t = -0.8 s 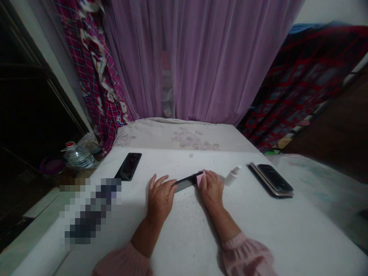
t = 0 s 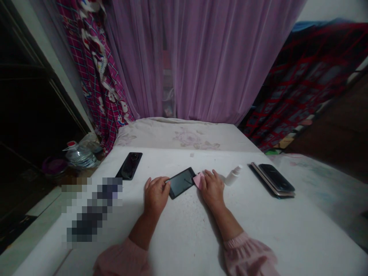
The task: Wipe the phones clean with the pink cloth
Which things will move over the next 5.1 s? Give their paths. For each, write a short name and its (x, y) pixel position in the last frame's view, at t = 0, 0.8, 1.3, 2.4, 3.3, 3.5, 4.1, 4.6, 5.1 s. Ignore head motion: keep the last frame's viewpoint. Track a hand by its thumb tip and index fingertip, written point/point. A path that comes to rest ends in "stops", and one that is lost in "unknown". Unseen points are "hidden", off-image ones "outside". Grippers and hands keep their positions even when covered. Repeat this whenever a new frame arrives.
dark blue smartphone: (181, 182) (181, 180) (179, 183) (183, 178) (179, 176) (171, 176) (177, 177) (180, 177) (182, 177)
small pink cloth: (198, 180) (198, 176) (192, 175) (179, 184) (197, 174) (196, 173) (187, 173) (188, 175) (179, 178)
left hand: (168, 182)/(170, 180) (177, 187)/(177, 184) (176, 189)/(181, 183) (176, 188)/(181, 183) (168, 181)/(169, 177) (167, 179)/(166, 175) (173, 181)/(176, 174) (173, 182)/(179, 174) (174, 181)/(180, 174)
right hand: (203, 176)/(199, 176) (201, 175)/(198, 170) (196, 174)/(192, 169) (183, 185)/(176, 180) (204, 172)/(200, 168) (202, 171)/(198, 167) (192, 175)/(186, 168) (193, 175)/(188, 169) (188, 181)/(180, 174)

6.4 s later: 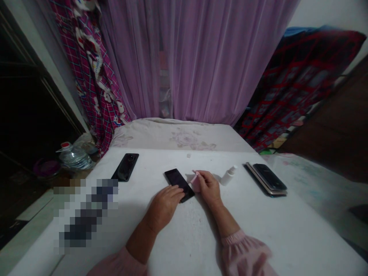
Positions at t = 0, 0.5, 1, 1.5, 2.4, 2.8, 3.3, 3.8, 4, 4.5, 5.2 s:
dark blue smartphone: (179, 185) (177, 184) (177, 191) (178, 192) (172, 179) (171, 194) (186, 205) (186, 200) (187, 199) stops
small pink cloth: (195, 182) (183, 188) (181, 198) (177, 177) (202, 194) (206, 203) (198, 186) (188, 191) (187, 192) (190, 188) (204, 186)
left hand: (178, 198)/(186, 196) (182, 197)/(169, 175) (181, 209)/(172, 179) (182, 211)/(172, 179) (178, 191)/(181, 179) (150, 191)/(157, 187) (179, 227)/(172, 200) (178, 212)/(177, 193) stops
right hand: (199, 174)/(195, 172) (185, 188)/(180, 187) (183, 196)/(178, 197) (178, 176)/(174, 175) (202, 186)/(198, 182) (206, 194)/(202, 188) (201, 186)/(196, 184) (191, 193)/(184, 187) (191, 195)/(184, 188) (194, 192)/(187, 186) (209, 186)/(205, 182)

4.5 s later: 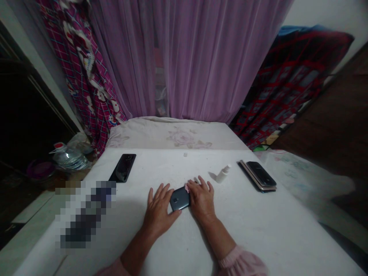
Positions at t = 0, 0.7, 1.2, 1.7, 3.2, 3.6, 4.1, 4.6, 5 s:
small pink cloth: (187, 187) (200, 184) (195, 187) (195, 189) (198, 193) (193, 186) (193, 192) (191, 200) (200, 191)
left hand: (176, 209)/(175, 191) (175, 208)/(173, 190) (186, 203)/(184, 187) (185, 203)/(185, 187) (185, 204)/(186, 187) (185, 204)/(186, 188) (184, 204)/(184, 184) (186, 204)/(183, 185) (181, 205)/(175, 185)
right hand: (190, 190)/(184, 185) (205, 185)/(200, 180) (198, 190)/(194, 184) (199, 190)/(192, 187) (202, 195)/(194, 193) (197, 187)/(190, 185) (197, 192)/(190, 191) (194, 201)/(187, 200) (205, 193)/(200, 188)

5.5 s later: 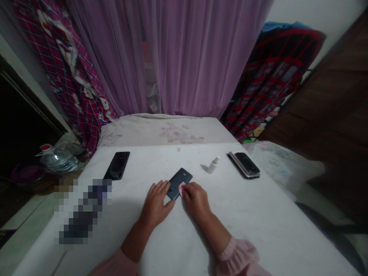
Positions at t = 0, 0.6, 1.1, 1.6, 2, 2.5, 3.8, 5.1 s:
dark blue smartphone: (178, 184) (177, 184) (177, 184) (178, 186) (180, 191) stops
small pink cloth: (181, 189) (180, 182) (182, 177) (184, 174) (191, 188) (168, 186) (184, 178) (181, 179)
left hand: (171, 199)/(171, 183) (173, 198)/(172, 183) (172, 198)/(171, 184) (170, 199)/(169, 177) (168, 199)/(165, 183) (168, 199)/(166, 184) (177, 200)/(176, 183) (180, 203)/(175, 183)
right hand: (184, 190)/(180, 191) (181, 181)/(179, 188) (181, 175)/(179, 180) (184, 172)/(182, 174) (192, 187)/(187, 189) (170, 184)/(167, 185) (186, 177)/(182, 175) (183, 178)/(180, 180)

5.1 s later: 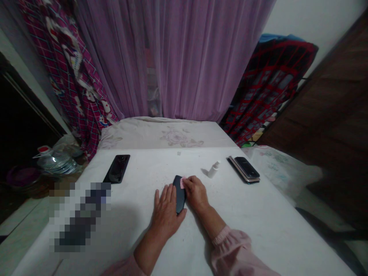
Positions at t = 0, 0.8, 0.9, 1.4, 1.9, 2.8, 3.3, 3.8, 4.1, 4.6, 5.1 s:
small pink cloth: (182, 183) (185, 186) (185, 185) (176, 178) (181, 179) (175, 186) (190, 184) (173, 188) (182, 180) (180, 183) (181, 184)
left hand: (181, 208)/(175, 187) (179, 209)/(172, 187) (180, 209)/(171, 187) (178, 207)/(171, 189) (178, 207)/(171, 188) (177, 207)/(171, 188) (164, 204)/(163, 187) stops
right hand: (184, 182)/(181, 184) (188, 184)/(184, 181) (187, 185)/(183, 182) (178, 176)/(175, 175) (183, 179)/(179, 177) (175, 184)/(172, 183) (194, 182)/(189, 179) (174, 194)/(170, 185) (182, 184)/(180, 177) (181, 185)/(179, 178) (184, 186)/(180, 178)

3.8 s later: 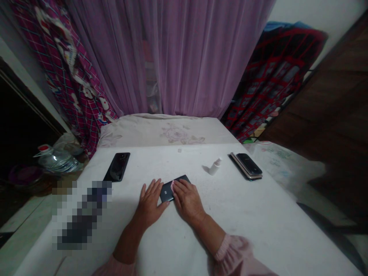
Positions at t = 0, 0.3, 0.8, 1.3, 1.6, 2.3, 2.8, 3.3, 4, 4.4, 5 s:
small pink cloth: (174, 186) (182, 178) (181, 181) (182, 181) (177, 187) (181, 191) (177, 194) (176, 198) (183, 184) (182, 184) (187, 185)
right hand: (175, 192)/(171, 183) (182, 182)/(181, 174) (182, 182)/(179, 176) (184, 184)/(181, 175) (178, 193)/(176, 181) (183, 199)/(181, 185) (179, 201)/(178, 187) (179, 205)/(178, 189) (186, 185)/(185, 177) (182, 189)/(183, 178) (193, 190)/(191, 179)

